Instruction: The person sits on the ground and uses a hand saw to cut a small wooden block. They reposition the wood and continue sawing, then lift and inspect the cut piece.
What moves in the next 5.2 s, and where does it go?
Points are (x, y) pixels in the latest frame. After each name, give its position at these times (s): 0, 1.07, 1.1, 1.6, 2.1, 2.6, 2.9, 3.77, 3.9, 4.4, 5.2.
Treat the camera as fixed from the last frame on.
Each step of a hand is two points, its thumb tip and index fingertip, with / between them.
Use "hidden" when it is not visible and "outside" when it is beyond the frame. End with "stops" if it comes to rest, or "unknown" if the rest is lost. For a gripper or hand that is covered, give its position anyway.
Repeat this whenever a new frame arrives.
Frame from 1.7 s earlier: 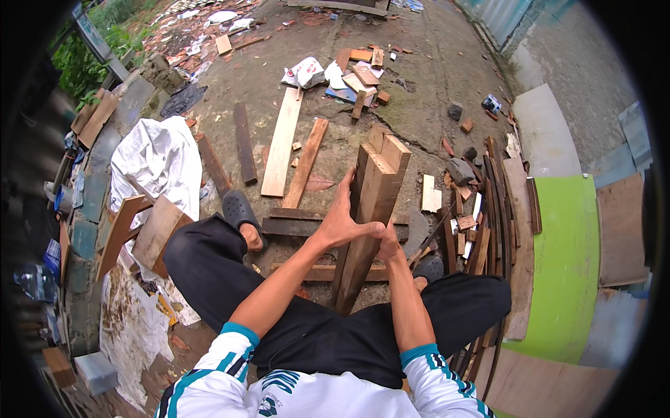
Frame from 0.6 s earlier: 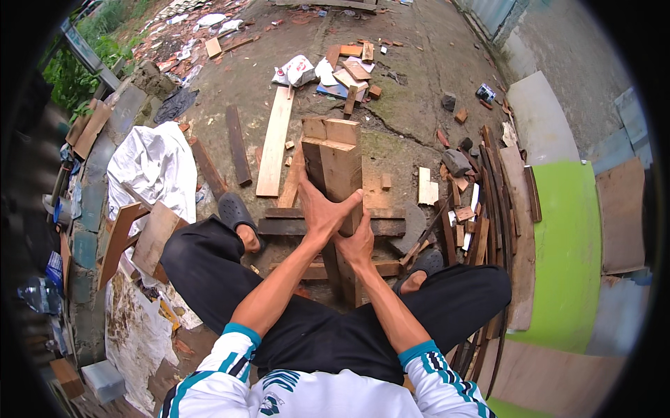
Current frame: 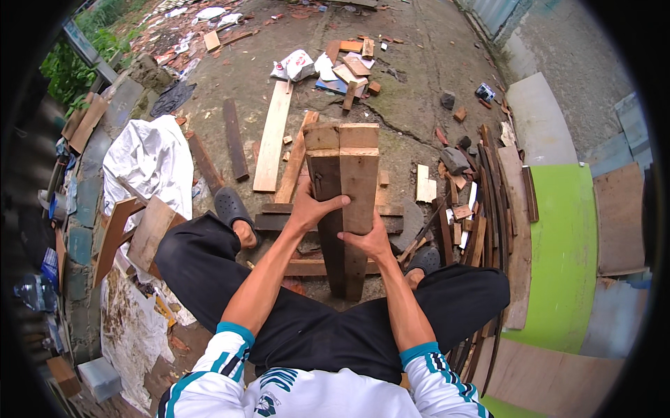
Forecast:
bundle of brown wooden planks: (345, 199) (345, 203) (345, 203) (345, 199) (354, 193) (414, 200) (451, 213) (378, 201) (372, 199) (371, 202) (379, 212)
left hand: (348, 200)/(338, 178) (349, 196)/(339, 187) (349, 198)/(339, 188) (351, 191)/(342, 182) (367, 184)/(350, 178) (395, 184)/(391, 170) (311, 179)/(305, 187) (246, 189)/(267, 174) (245, 187)/(263, 171) (242, 187)/(268, 183) (236, 185)/(267, 175)
right hand: (339, 235)/(355, 202) (335, 236)/(371, 200) (335, 237)/(371, 201) (331, 236)/(376, 197) (329, 228)/(384, 195) (389, 212)/(444, 182) (484, 190)/(511, 188) (464, 200)/(447, 195) (461, 202)/(442, 197) (464, 203)/(446, 197) (460, 217)/(448, 200)

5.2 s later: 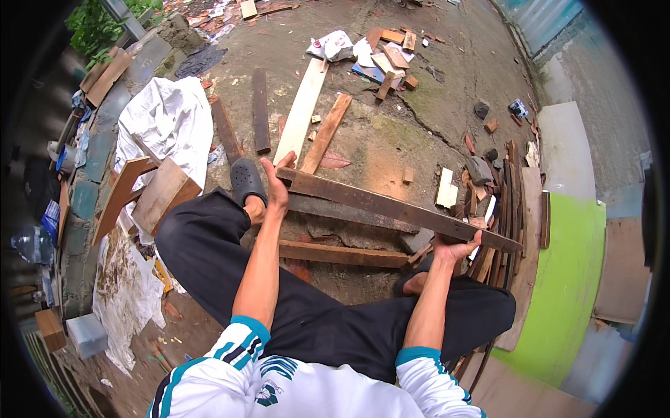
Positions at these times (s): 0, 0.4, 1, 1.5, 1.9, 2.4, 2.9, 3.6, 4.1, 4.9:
bundle of brown wooden planks: (403, 211) (392, 218) (394, 210) (415, 187) (414, 191) (392, 199) (378, 196) (392, 200) (393, 206) (405, 211)
left hand: (259, 159)/(292, 153) (268, 176)/(275, 182) (337, 195)/(342, 185) (323, 157)/(349, 156) (310, 152)/(329, 152) (295, 168)/(317, 166) (286, 165)/(307, 164) (283, 168)/(309, 168) (287, 169)/(310, 174) unknown
right hand: (480, 232)/(470, 212) (458, 227)/(446, 218) (456, 213)/(449, 199) (485, 229)/(480, 225) (522, 221)/(519, 209) (502, 227)/(502, 219) (495, 225)/(493, 218) (497, 225)/(502, 213) (499, 234)/(501, 219) (490, 228)/(495, 217)

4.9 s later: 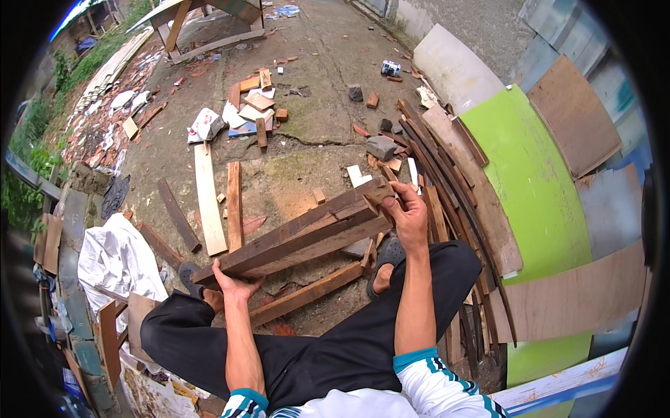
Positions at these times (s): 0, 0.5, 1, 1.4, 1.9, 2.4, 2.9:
bundle of brown wooden planks: (299, 236) (300, 233) (297, 231) (298, 231) (249, 239) (258, 233) (306, 241)
right hand: (384, 198)/(387, 184) (387, 193)/(387, 176) (382, 196)/(386, 175) (385, 198)/(389, 181) (390, 193)/(394, 184) (294, 272)/(293, 242) (313, 266)/(321, 245)

